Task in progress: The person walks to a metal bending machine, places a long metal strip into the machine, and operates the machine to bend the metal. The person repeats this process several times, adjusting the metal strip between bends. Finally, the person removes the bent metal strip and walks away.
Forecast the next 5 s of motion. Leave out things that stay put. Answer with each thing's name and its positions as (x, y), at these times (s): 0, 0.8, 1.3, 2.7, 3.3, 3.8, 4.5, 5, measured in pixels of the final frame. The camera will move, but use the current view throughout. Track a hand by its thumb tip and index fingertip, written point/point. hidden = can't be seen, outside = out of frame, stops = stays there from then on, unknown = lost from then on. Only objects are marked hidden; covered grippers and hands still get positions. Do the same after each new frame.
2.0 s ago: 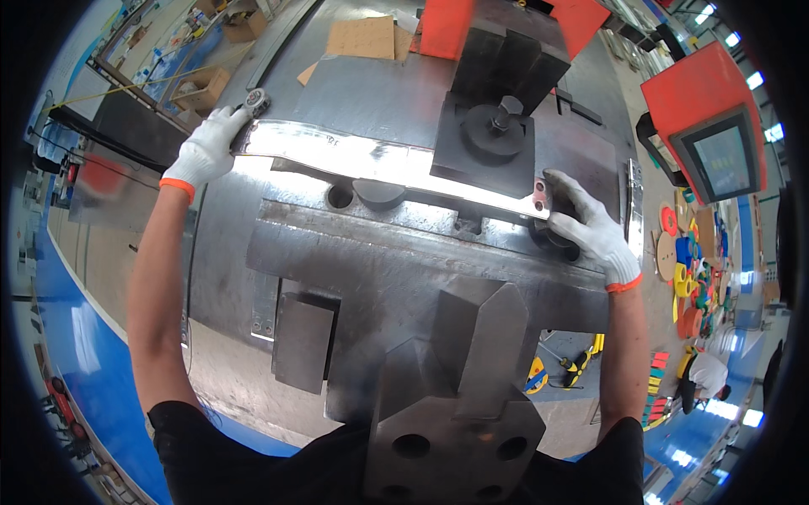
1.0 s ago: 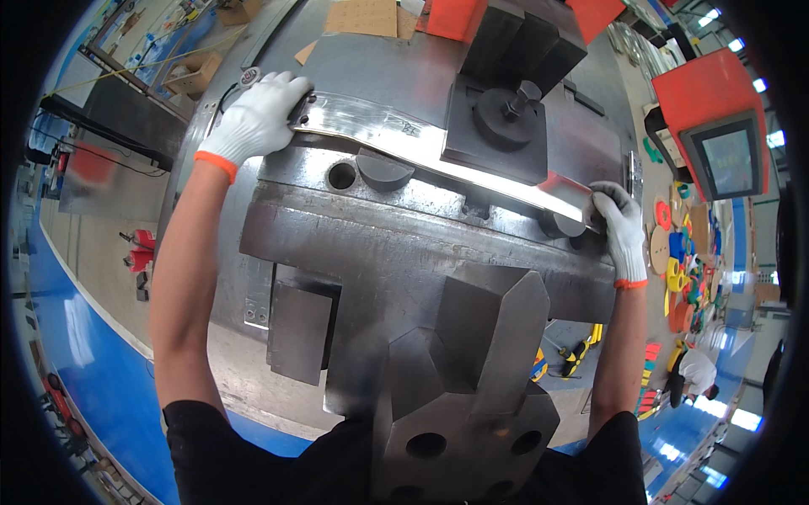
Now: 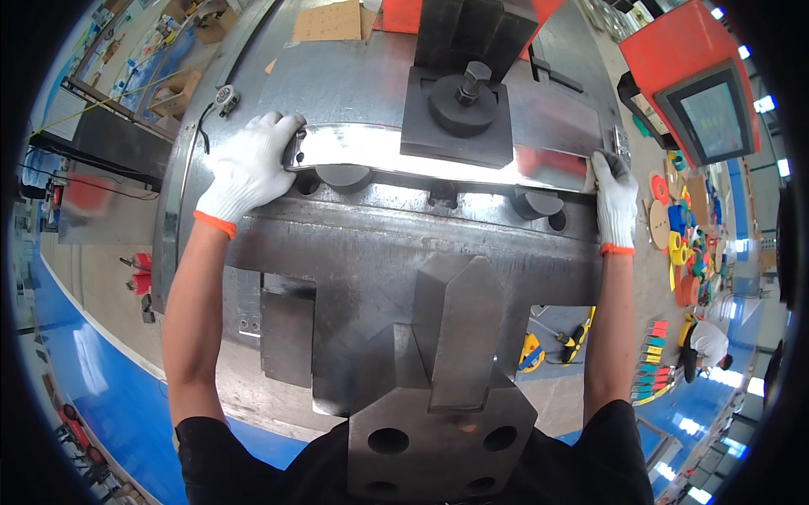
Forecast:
right hand: (598, 153)/(596, 151) (599, 159)/(597, 153) (598, 163)/(597, 157) (604, 166)/(600, 164) (599, 160)/(596, 157) (600, 164)/(596, 160) (602, 169)/(598, 164) (603, 171)/(601, 165)

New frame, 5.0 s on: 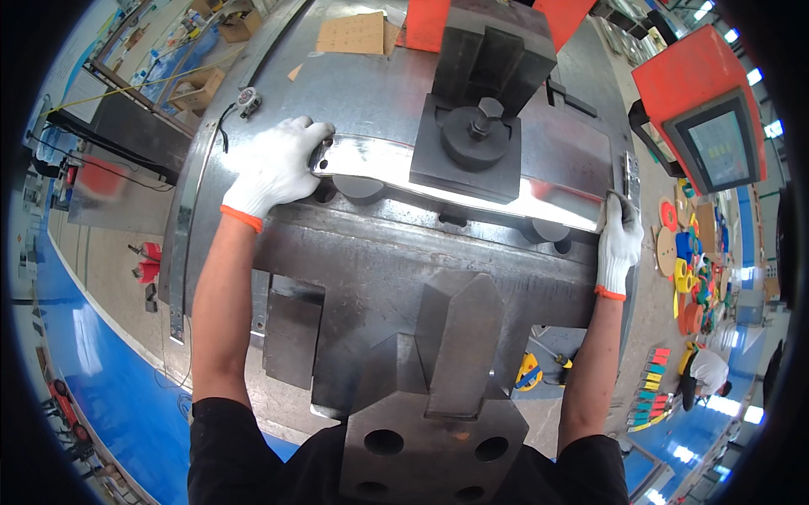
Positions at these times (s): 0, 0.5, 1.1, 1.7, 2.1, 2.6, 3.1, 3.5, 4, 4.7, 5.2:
left hand: (310, 163)/(326, 132) (315, 169)/(330, 132) (337, 118)/(310, 146) (341, 120)/(314, 144) stops
right hand: (613, 198)/(611, 193) (607, 189)/(604, 193) (602, 177)/(600, 204) stops

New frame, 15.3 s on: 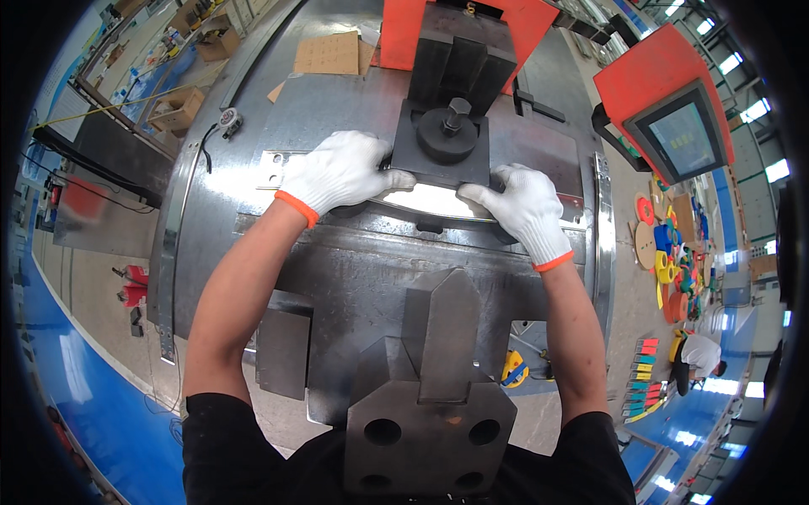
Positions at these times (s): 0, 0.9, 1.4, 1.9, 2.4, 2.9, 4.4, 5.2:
long shiny metal strip with end holes: (434, 199) (355, 167) (299, 163) (297, 159) (235, 159) (173, 129) outside (216, 200)
left hand: (411, 184)/(375, 165) (252, 147)/(261, 128) (193, 132)/(185, 110) (226, 120)/(243, 112) (162, 140)/(176, 132) (147, 94)/(160, 86) (279, 57)/(209, 31) (231, 222)/(215, 187)
right hand: (461, 193)/(496, 180) (451, 191)/(485, 133) (459, 190)/(490, 133) (461, 188)/(489, 132) (459, 191)/(491, 132) (461, 191)/(494, 131) (445, 192)/(485, 133) (495, 155)/(501, 144)

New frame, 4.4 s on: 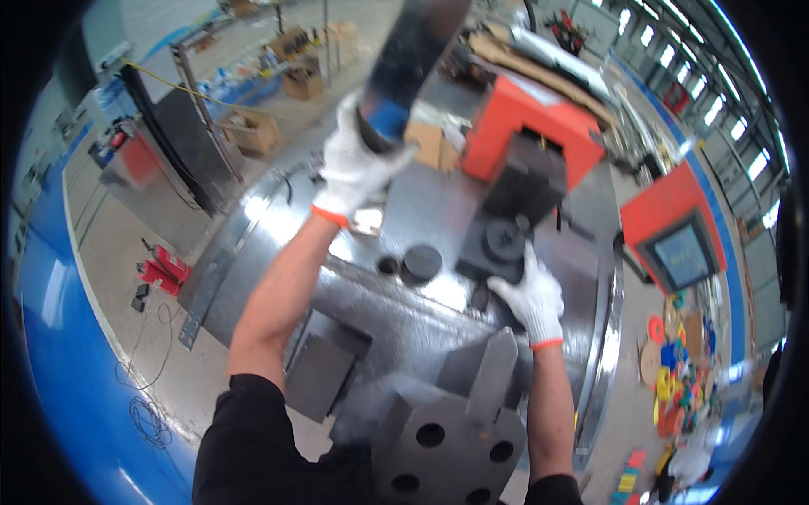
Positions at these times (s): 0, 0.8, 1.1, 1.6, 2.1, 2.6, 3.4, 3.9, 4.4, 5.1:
long shiny metal strip with end holes: (402, 69) (315, 233) (334, 236) (368, 227) stops
left hand: (404, 142)/(359, 95) (310, 255)/(303, 220) (351, 244)/(330, 223) (413, 229)/(394, 212) (482, 223)/(469, 233) (493, 219)/(473, 230) (493, 218)/(470, 232) (480, 224)/(467, 231) (480, 220)/(469, 229) (466, 220)/(453, 214)
right hand: (490, 283)/(530, 242) (535, 261)/(540, 254) (535, 258)/(535, 251) (536, 257)/(530, 253) (526, 235)/(525, 252) (525, 232)/(526, 251) (521, 232)/(527, 249) (521, 229)/(521, 244) (524, 231)/(518, 242) (534, 245)/(522, 236)

